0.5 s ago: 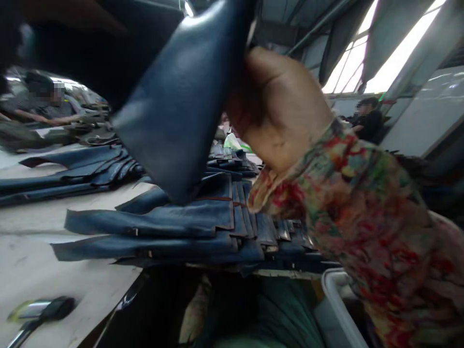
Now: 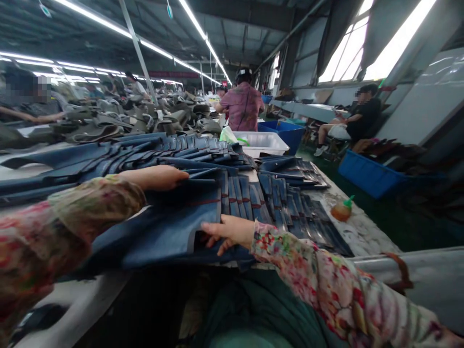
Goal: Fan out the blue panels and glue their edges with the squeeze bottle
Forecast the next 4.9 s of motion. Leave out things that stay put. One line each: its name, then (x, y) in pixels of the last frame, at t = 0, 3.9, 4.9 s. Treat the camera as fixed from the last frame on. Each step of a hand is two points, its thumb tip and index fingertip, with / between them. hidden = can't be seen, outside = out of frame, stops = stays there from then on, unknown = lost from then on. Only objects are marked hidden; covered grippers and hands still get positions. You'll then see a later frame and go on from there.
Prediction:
stack of blue panels: (174, 217) (220, 208) (220, 208)
glue squeeze bottle with green nozzle: (341, 211) (292, 169) (274, 167)
left hand: (177, 179)/(186, 178) (206, 185)/(208, 181) unknown
right hand: (202, 228)/(203, 232) (300, 170)/(301, 170) (277, 165)/(279, 165)

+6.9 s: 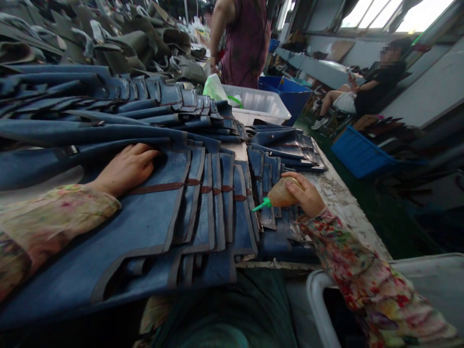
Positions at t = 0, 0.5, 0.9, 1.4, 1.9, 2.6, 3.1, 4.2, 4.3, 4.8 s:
glue squeeze bottle with green nozzle: (282, 193) (290, 211) (294, 221) (290, 215) (287, 209) (279, 191) (269, 164) (269, 166) (269, 168) (273, 177)
right hand: (286, 182)/(281, 178) (294, 203)/(289, 194) (298, 216)/(295, 202) (295, 213)/(296, 199) (292, 204)/(292, 192) (282, 189)/(286, 176) (270, 161)/(274, 151) (271, 153)/(270, 153) (271, 155)/(270, 154) (276, 171)/(276, 164)

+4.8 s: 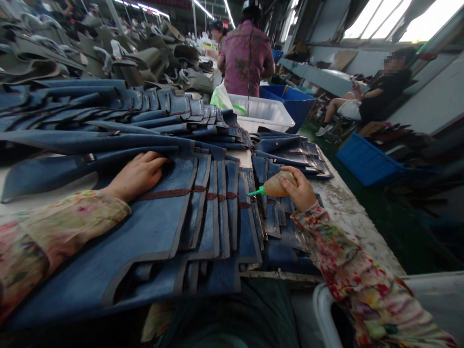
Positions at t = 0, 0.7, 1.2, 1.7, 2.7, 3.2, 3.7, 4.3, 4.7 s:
glue squeeze bottle with green nozzle: (277, 185) (283, 201) (291, 222) (298, 235) (285, 218) (280, 204) (270, 178) (271, 176) (264, 159)
right hand: (281, 178)/(281, 171) (285, 192)/(282, 183) (294, 211)/(287, 201) (306, 233)/(298, 215) (288, 216)/(289, 199) (283, 207)/(288, 191) (272, 177)/(276, 166) (272, 163)/(273, 162) (267, 150)/(270, 145)

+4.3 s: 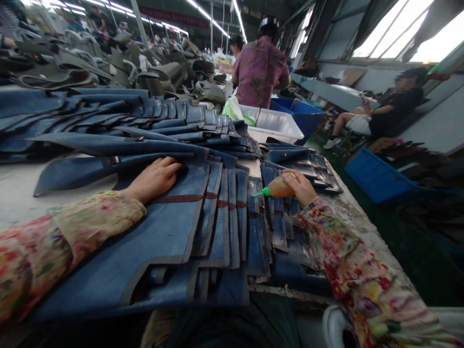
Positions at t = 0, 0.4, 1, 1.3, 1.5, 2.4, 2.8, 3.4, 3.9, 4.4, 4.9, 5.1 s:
glue squeeze bottle with green nozzle: (281, 187) (274, 169) (274, 187) (274, 188) (276, 190) (277, 218) (283, 228) (277, 212) (276, 203) (276, 199) (270, 183) (270, 174)
right hand: (282, 174)/(282, 173) (278, 162)/(281, 156) (275, 175)/(274, 172) (276, 177)/(275, 174) (280, 179)/(277, 176) (283, 211)/(278, 201) (290, 223)/(284, 210) (282, 214)/(284, 198) (278, 206)/(283, 190) (279, 197)/(280, 183) (271, 183)/(275, 171) (270, 173)/(276, 162)

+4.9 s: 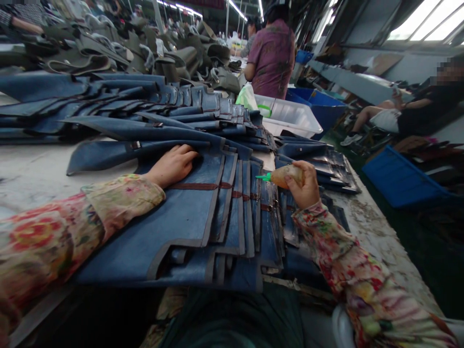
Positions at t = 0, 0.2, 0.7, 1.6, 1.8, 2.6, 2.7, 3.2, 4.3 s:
glue squeeze bottle with green nozzle: (286, 177) (286, 168) (288, 179) (278, 165) (281, 175) (283, 184) (283, 186) (288, 207) (283, 195)
right hand: (287, 177)/(293, 165) (287, 167)/(294, 156) (294, 168)/(294, 164) (280, 158)/(284, 149) (283, 163)/(283, 159) (285, 172)/(283, 168) (285, 173)/(283, 169) (289, 192)/(282, 187) (289, 195)/(290, 178)

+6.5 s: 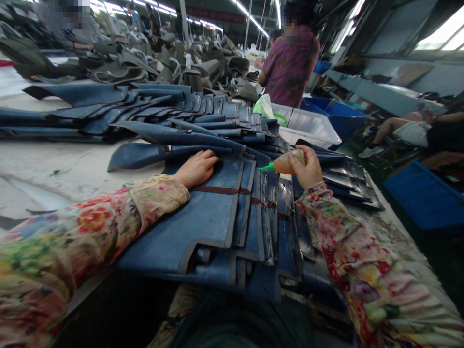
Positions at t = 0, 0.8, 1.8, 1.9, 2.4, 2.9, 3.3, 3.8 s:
glue squeeze bottle with green nozzle: (287, 162) (289, 178) (292, 195) (295, 204) (298, 218) (297, 222) (296, 212) (293, 194)
right hand: (290, 154)/(295, 148) (292, 168)/(292, 165) (294, 184)/(290, 180) (295, 191)/(288, 187) (299, 205)/(290, 197) (300, 212)/(291, 200) (299, 204)/(295, 190) (297, 192)/(300, 176)

